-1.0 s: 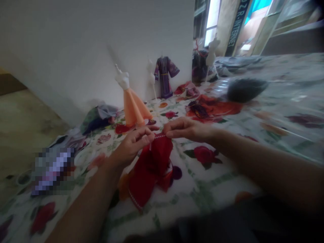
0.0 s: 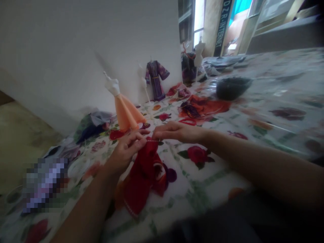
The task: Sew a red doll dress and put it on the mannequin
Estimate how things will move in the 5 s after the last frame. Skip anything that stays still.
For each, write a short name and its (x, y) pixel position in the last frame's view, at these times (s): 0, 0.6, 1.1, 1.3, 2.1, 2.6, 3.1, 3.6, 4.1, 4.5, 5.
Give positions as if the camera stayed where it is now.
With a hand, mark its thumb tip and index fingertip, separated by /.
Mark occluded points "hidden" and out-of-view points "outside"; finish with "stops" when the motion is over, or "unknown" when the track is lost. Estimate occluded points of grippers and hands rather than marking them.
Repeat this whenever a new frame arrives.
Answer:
red doll dress: (145, 173) (145, 172) (145, 172) (146, 172) (147, 172) (145, 175) (147, 170) (150, 170) (149, 177) (159, 173) (161, 168)
left hand: (146, 140)/(146, 147) (143, 136)/(143, 142) (144, 137)/(143, 142) (144, 137)/(144, 142) (139, 132)/(137, 131) (146, 139)/(144, 141) (142, 156)/(139, 151) (152, 165)/(150, 160) (142, 169)/(143, 170) (150, 169)/(147, 168) (140, 158)/(137, 155)
right hand: (155, 137)/(160, 145) (158, 141)/(154, 143) (157, 142)/(156, 144) (158, 141)/(156, 144) (157, 131)/(161, 131) (152, 150)/(150, 146) (157, 141)/(158, 142) (152, 142)/(151, 142) (175, 167)/(174, 174) (166, 157)/(163, 157) (156, 142)/(157, 138)

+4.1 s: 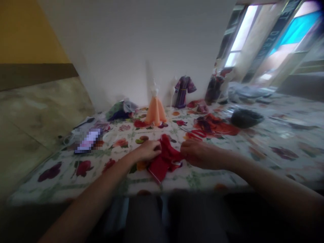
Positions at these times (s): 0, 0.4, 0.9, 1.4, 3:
red doll dress: (165, 158) (172, 158) (171, 157) (171, 152) (166, 140)
left hand: (159, 152)/(160, 153) (165, 155)/(162, 153) (157, 145)/(156, 143) (159, 140)/(159, 141) (154, 115)/(157, 118)
right hand: (186, 157)/(184, 161) (181, 149)/(178, 149) (171, 139)/(172, 136) (174, 129)/(168, 126) (175, 122)/(169, 112)

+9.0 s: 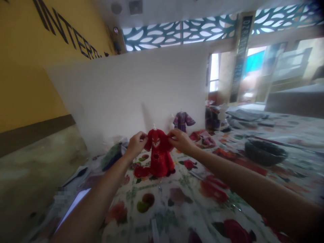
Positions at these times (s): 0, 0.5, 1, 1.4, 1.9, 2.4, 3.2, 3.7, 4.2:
red doll dress: (158, 153) (159, 150) (156, 153) (157, 153) (160, 150) (152, 152) (135, 175) (133, 173) (134, 172)
small white mannequin with peach skirt: (155, 127) (155, 127) (155, 127) (155, 127) (155, 125) (147, 125) (128, 143) (124, 143) (123, 143)
left hand: (149, 138)/(148, 139) (143, 133)/(142, 134) (144, 137)/(142, 138) (148, 133)/(146, 132) (156, 126)/(154, 127) (148, 125)/(147, 126) (128, 143)/(128, 143) (115, 144)/(120, 141) unknown
right hand: (170, 139)/(168, 139) (171, 124)/(170, 126) (171, 133)/(170, 131) (170, 136)/(169, 137) (172, 136)/(172, 134) (169, 137)/(167, 135) (154, 154)/(152, 152) (150, 152)/(148, 153) (152, 149)/(150, 148)

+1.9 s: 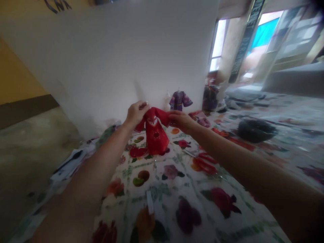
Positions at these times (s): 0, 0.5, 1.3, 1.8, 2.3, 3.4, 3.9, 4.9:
red doll dress: (155, 131) (146, 133) (128, 156) (126, 154) (127, 153) (129, 151) (128, 153) (127, 153)
small white mannequin with peach skirt: (148, 105) (139, 104) (118, 125) (115, 125) stops
left hand: (150, 106)/(148, 108) (140, 104)/(139, 105) (118, 124)/(119, 124) (103, 125)/(110, 123) unknown
right hand: (167, 117)/(167, 114) (164, 117)/(162, 115) (147, 135)/(145, 133) (144, 134)/(141, 134) (145, 130)/(143, 129) (150, 128)/(150, 122) (146, 128)/(147, 125) (143, 139)/(140, 142)

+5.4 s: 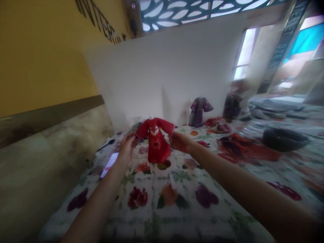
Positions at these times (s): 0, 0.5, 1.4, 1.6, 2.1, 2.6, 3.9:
left hand: (136, 136)/(133, 134) (136, 135)/(135, 134) (133, 131)/(135, 131) (133, 130)/(134, 130) (136, 136)/(136, 134) (133, 137)/(134, 137) (188, 168)/(187, 167)

